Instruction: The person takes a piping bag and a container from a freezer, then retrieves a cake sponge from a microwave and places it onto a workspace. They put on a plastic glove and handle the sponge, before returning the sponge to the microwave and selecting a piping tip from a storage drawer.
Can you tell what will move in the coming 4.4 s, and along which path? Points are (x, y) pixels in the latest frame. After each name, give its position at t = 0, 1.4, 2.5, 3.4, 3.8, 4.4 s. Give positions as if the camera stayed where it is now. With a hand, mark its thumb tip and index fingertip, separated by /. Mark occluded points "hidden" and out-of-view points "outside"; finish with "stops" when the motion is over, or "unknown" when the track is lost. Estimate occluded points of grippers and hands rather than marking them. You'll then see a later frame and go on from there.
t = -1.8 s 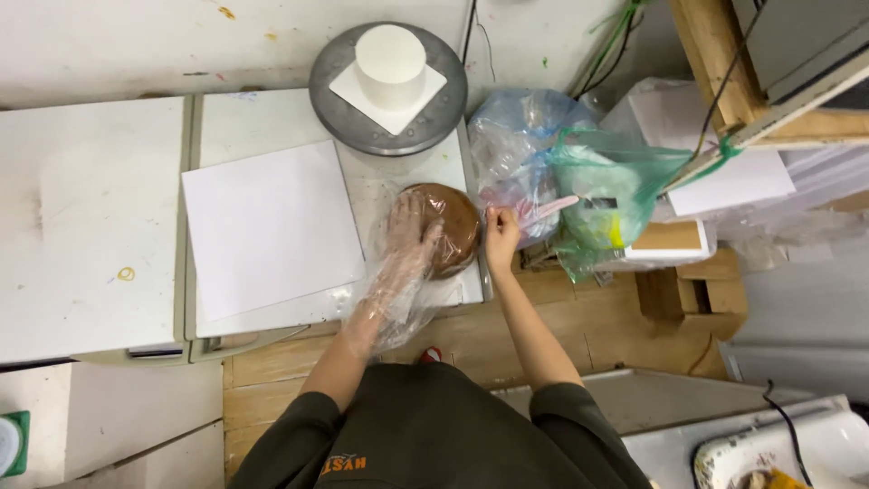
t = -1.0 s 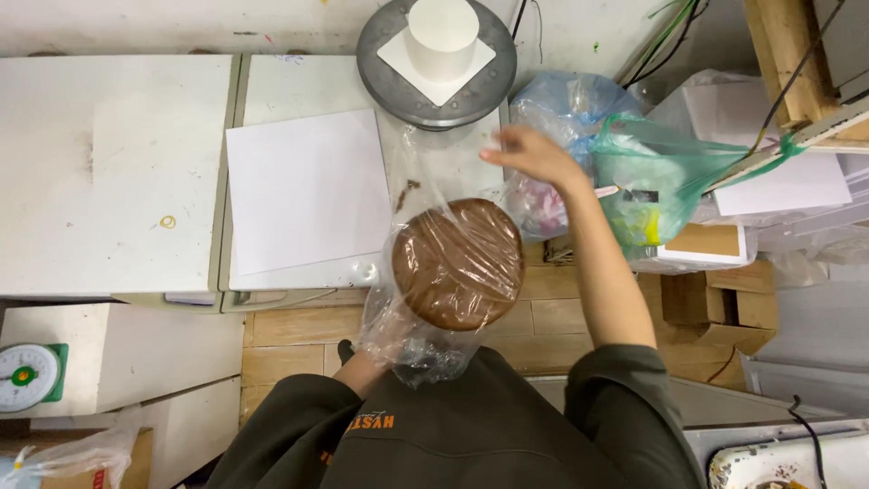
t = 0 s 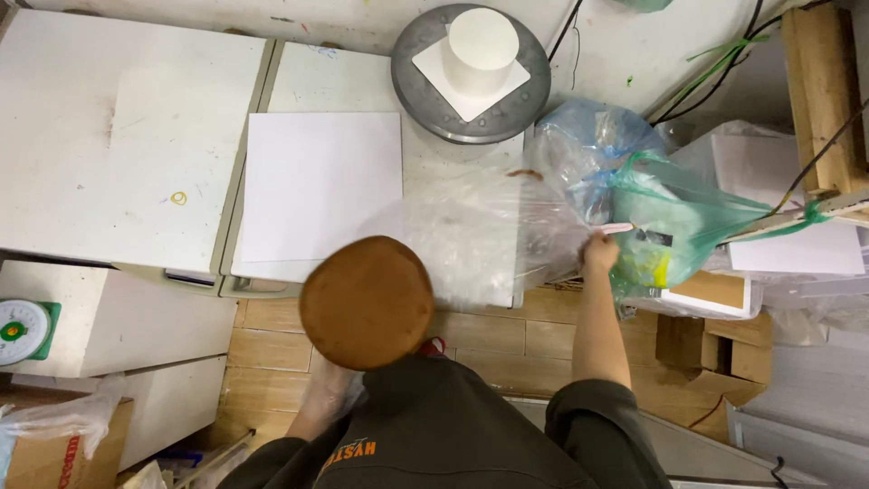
round brown layered sponge cake: (367, 302) (283, 150) (273, 136) (284, 141) (284, 140) (289, 146)
clear plastic wrap: (489, 231) (427, 203) stops
left hand: (339, 280)/(375, 276) (274, 141)/(267, 103) (275, 133)/(275, 104) (275, 134)/(275, 98) (273, 130)/(274, 97) (226, 113)/(234, 89)
right hand: (599, 221)/(591, 229) (301, 147)/(314, 122) (293, 129)/(296, 113) (286, 131)/(304, 118) (290, 131)/(302, 114) (340, 144)/(350, 128)

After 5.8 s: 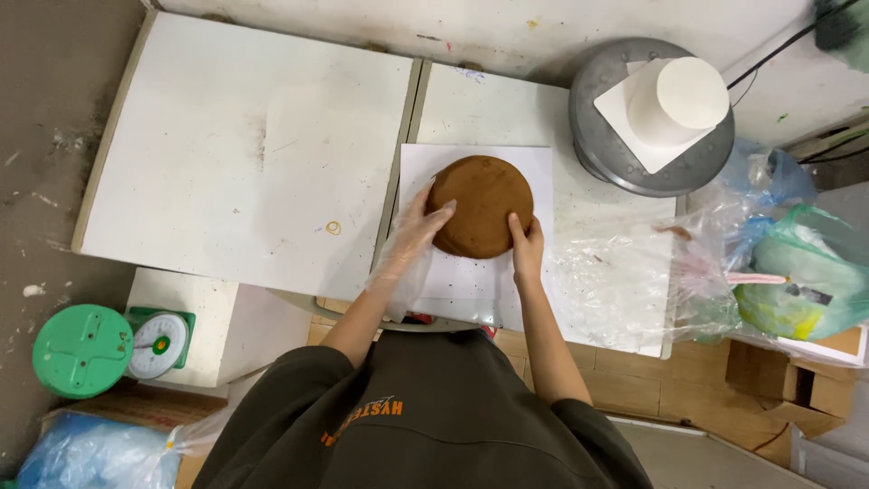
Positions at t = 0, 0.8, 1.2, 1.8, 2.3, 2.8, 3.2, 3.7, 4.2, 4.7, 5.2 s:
round brown layered sponge cake: (479, 206) (485, 207) (473, 206) (474, 205) (471, 208) (506, 229) (683, 305) (685, 290) (687, 301) (758, 353) outside
clear plastic wrap: (638, 276) (638, 276) (638, 276) (638, 276) (638, 276) (638, 276) (638, 276) (638, 276) (614, 296) (681, 333) outside
left hand: (450, 208)/(433, 184) (455, 208)/(442, 183) (451, 215)/(419, 177) (428, 193)/(420, 176) (431, 199)/(428, 192) (447, 218)/(460, 201) (649, 266)/(643, 244) (650, 256)/(639, 231) (628, 271)/(626, 270) (775, 301)/(767, 315) outside
right hand: (513, 215)/(516, 212) (517, 213)/(524, 196) (514, 196)/(526, 190) (547, 196)/(533, 188) (523, 208)/(510, 204) (535, 259)/(576, 231) (720, 352)/(720, 332) (745, 350)/(743, 339) (739, 320)/(707, 295) (775, 387)/(754, 361) outside

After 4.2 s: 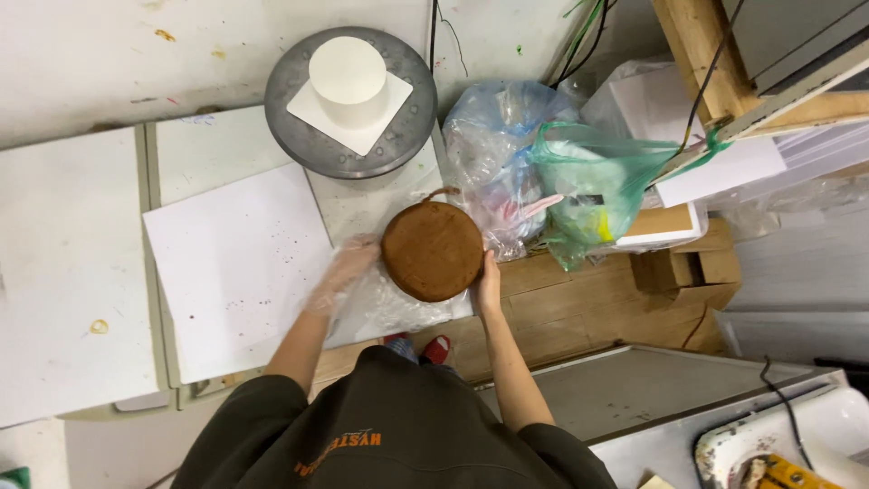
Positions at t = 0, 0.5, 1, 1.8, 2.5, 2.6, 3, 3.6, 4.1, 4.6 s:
round brown layered sponge cake: (433, 251) (514, 271) (743, 268) outside outside outside outside outside outside outside
clear plastic wrap: (414, 269) (470, 278) (673, 299) outside outside outside outside outside outside outside
black microwave door: hidden hidden (815, 11) (815, 11) outside outside (799, 148) (862, 122) stops
left hand: (378, 246)/(387, 244) (455, 226)/(471, 240) (689, 271)/(691, 256) outside outside outside outside outside outside outside
right hand: (492, 247)/(471, 235) (549, 294)/(538, 276) (831, 372)/(787, 304) outside outside outside outside outside outside outside

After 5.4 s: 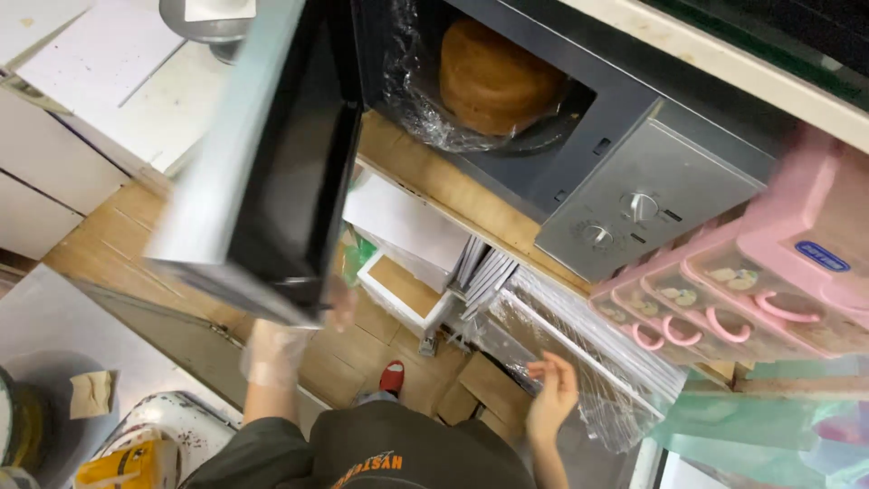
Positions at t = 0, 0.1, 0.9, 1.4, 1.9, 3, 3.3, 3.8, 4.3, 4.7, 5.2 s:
black microwave door: (272, 156) (335, 153) (447, 122) stops
silver microwave timer knob: (596, 235) (596, 235) (624, 248) (610, 255) (597, 242) (597, 242) (600, 271) (621, 280) hidden hidden hidden
left hand: (310, 235)/(317, 222) (363, 246)/(366, 232) (528, 239)/(526, 255) (485, 280)/(486, 283) (499, 304)/(505, 307) (425, 311)/(426, 303) (408, 298)/(410, 293) (401, 290)/(406, 280) (322, 265)/(329, 243) (93, 274)/(89, 253) outside
right hand: (551, 358)/(544, 348) (528, 354)/(521, 344) (609, 255)/(613, 275) (613, 253)/(611, 275) (605, 256)/(610, 278) (573, 286)/(572, 281) (592, 274)/(588, 298) (609, 276)/(602, 300) (472, 293)/(490, 268) (334, 270)/(327, 235) (150, 266)/(123, 237)

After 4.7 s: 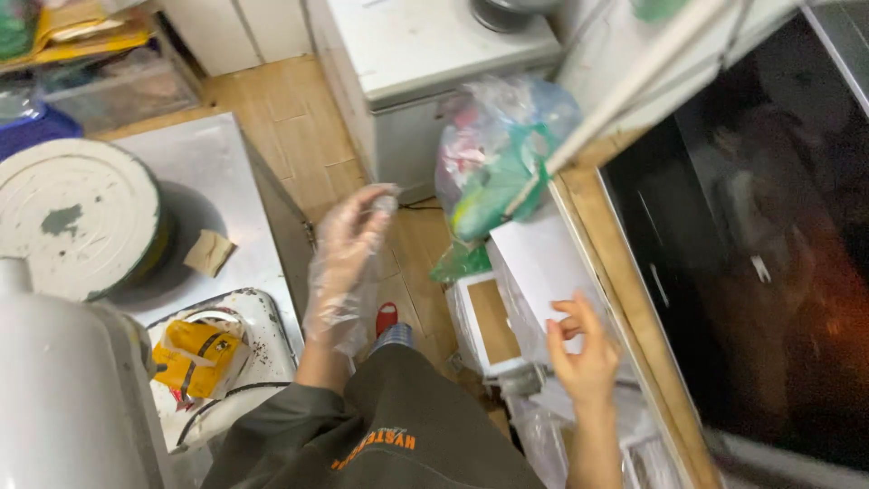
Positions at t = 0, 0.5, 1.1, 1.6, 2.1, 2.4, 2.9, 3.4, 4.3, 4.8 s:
left hand: (386, 212)/(389, 190) (195, 60)/(195, 51) outside outside outside outside outside outside outside outside
right hand: (551, 322)/(576, 294) (394, 210)/(393, 176) (302, 63)/(297, 42) outside outside outside outside outside outside outside

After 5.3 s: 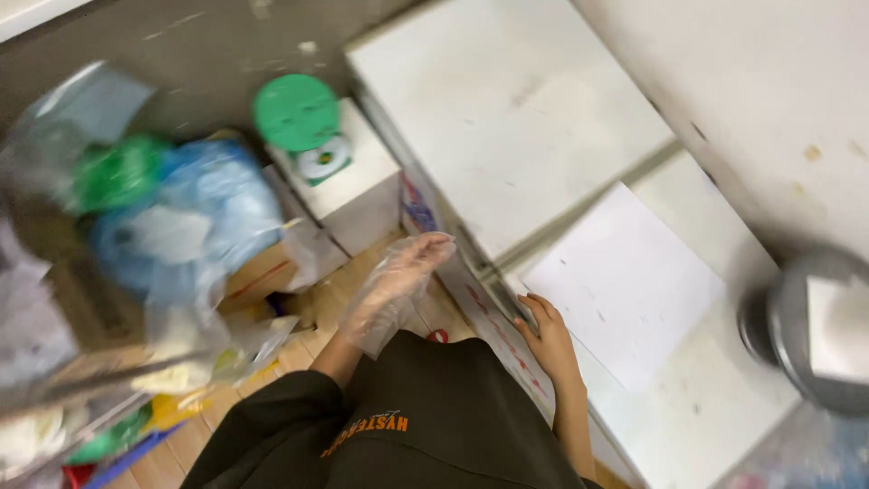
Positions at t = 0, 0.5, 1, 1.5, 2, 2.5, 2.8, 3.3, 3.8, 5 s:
white paper sheet: (625, 285) (627, 287) (643, 309) (649, 341) (649, 341) (649, 341) (649, 341) (649, 341) (649, 341) hidden
left hand: (448, 253)/(450, 241) (565, 269)/(563, 248) (595, 279)/(607, 266) (591, 353)/(588, 361) (587, 460)/(589, 455) outside outside outside outside outside
right hand: (517, 320)/(521, 298) (616, 372)/(647, 377) (596, 424)/(616, 434) (537, 482)/outside outside outside outside outside outside outside

